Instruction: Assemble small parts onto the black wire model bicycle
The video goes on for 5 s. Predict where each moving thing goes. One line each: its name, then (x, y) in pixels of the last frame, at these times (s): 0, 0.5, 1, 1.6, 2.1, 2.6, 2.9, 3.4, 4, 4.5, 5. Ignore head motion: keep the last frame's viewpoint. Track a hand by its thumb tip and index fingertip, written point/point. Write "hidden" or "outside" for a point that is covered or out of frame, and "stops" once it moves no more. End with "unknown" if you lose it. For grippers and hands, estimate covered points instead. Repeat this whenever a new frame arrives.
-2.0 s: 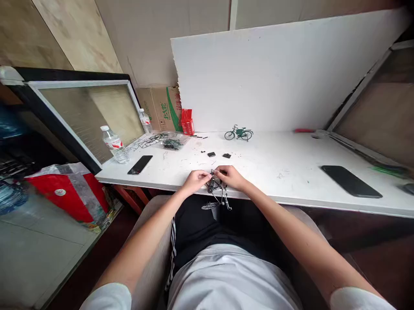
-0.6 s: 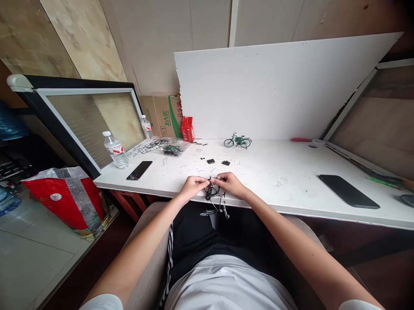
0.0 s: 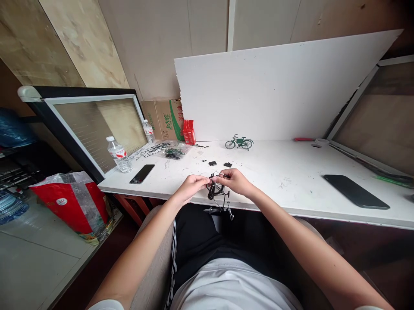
black wire model bicycle: (218, 196) (219, 193) (214, 190) (214, 190) (214, 193) (215, 195) (215, 195) (214, 195) (214, 195) (212, 194) (187, 180)
left hand: (213, 180)/(213, 182) (218, 190)/(213, 182) (215, 185)/(212, 179) (215, 182)/(214, 178) (212, 180)/(213, 180) (214, 181)/(214, 179) (213, 181)/(214, 179) (213, 180)/(214, 179) (215, 182)/(214, 179) (212, 179)/(212, 179) (188, 167)/(187, 167)
right hand: (213, 178)/(225, 184) (214, 174)/(226, 183) (213, 175)/(225, 181) (214, 174)/(224, 181) (213, 175)/(224, 181) (213, 174)/(218, 180) (213, 174)/(219, 181) (214, 173)/(217, 179) (214, 173)/(218, 179) (223, 164)/(219, 172) (238, 171)/(238, 173)

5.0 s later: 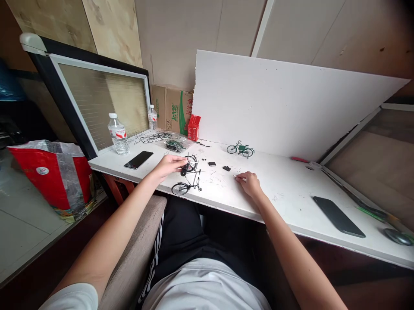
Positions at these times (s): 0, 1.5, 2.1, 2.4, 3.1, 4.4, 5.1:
black wire model bicycle: (188, 175) (165, 161) (168, 161) (167, 161) (166, 162) (202, 184) (202, 186)
left hand: (191, 162)/(189, 162) (167, 146)/(163, 146) (169, 147)/(170, 147) (168, 146)/(168, 147) (169, 149)/(168, 148) (210, 172)/(208, 168) (209, 173)/(209, 169)
right hand: (236, 176)/(236, 178) (201, 168)/(200, 169) (198, 167)/(199, 168) (200, 166)/(200, 168) (195, 163)/(197, 159) (209, 171)/(207, 170) (211, 170)/(209, 169)

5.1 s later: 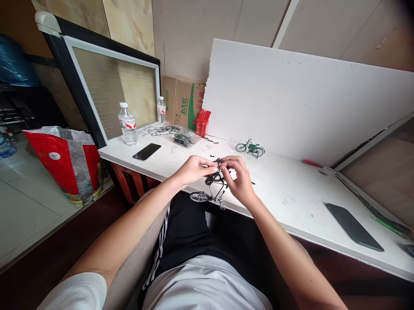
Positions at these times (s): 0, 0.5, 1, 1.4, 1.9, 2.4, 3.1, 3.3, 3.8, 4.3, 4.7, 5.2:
black wire model bicycle: (212, 183) (213, 184) (213, 185) (213, 186) (217, 183) (222, 178) (227, 175) (228, 173) (224, 175) (223, 180) (223, 184) (222, 185)
small black screwdriver: (253, 183) (253, 183) (253, 183) (253, 183) (253, 183) (253, 183) (253, 183) (253, 183) (248, 179) (251, 154) (248, 165) (239, 168)
left hand: (221, 170)/(219, 167) (222, 171)/(220, 169) (223, 172)/(221, 169) (221, 171)/(223, 168) (225, 169)/(226, 168) (228, 170)/(230, 169) (228, 172)/(233, 171) (228, 173)/(233, 171) (225, 169)/(226, 167) stops
right hand: (222, 168)/(221, 167) (223, 168)/(221, 167) (222, 171)/(220, 170) (224, 171)/(222, 170) (226, 171)/(229, 170) (230, 172)/(233, 170) (249, 159)/(248, 159) (243, 166)/(242, 166) (253, 182)/(251, 182) (253, 156)/(254, 154) (246, 168)/(250, 166) (240, 169)/(239, 168)

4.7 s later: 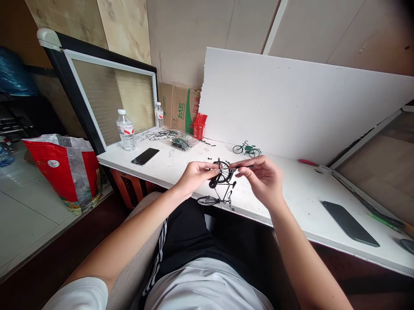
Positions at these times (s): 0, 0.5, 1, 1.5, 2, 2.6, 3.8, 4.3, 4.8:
black wire model bicycle: (219, 185) (218, 186) (218, 187) (218, 187) (214, 177) (211, 169) (210, 164) stops
small black screwdriver: (241, 166) (231, 169) (230, 170) (228, 172) (226, 172) stops
left hand: (224, 170)/(222, 167) (224, 170)/(222, 168) (224, 172)/(223, 169) (225, 172)/(222, 169) (218, 169)/(218, 164) (213, 166)/(216, 160) (208, 168)/(214, 162) stops
right hand: (240, 169)/(244, 167) (234, 170)/(233, 169) (234, 171)/(231, 170) (239, 173)/(227, 171) (236, 175)/(221, 169) (224, 174)/(220, 170) (221, 172)/(223, 182) (220, 174)/(222, 175) (220, 172)/(225, 179)

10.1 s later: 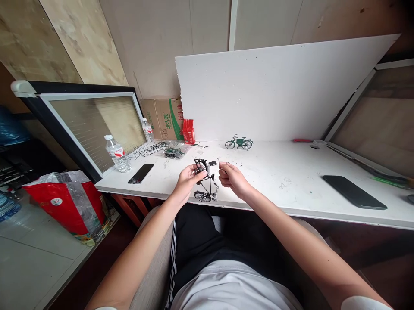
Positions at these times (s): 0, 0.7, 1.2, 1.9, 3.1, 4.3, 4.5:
black wire model bicycle: (205, 181) (209, 203) (210, 195) (211, 192) (193, 183) (197, 187) (197, 187)
small black screwdriver: (219, 162) hidden hidden hidden (240, 174) stops
left hand: (207, 172)/(202, 167) (219, 187)/(218, 181) (212, 176)/(219, 176) (212, 176)/(213, 178) (191, 173)/(192, 173) stops
right hand: (218, 162)/(226, 170) (212, 178)/(210, 181) (214, 170)/(216, 177) (215, 166)/(221, 175) (211, 189)/(210, 174) (219, 181)/(212, 183) (221, 181)/(212, 183)

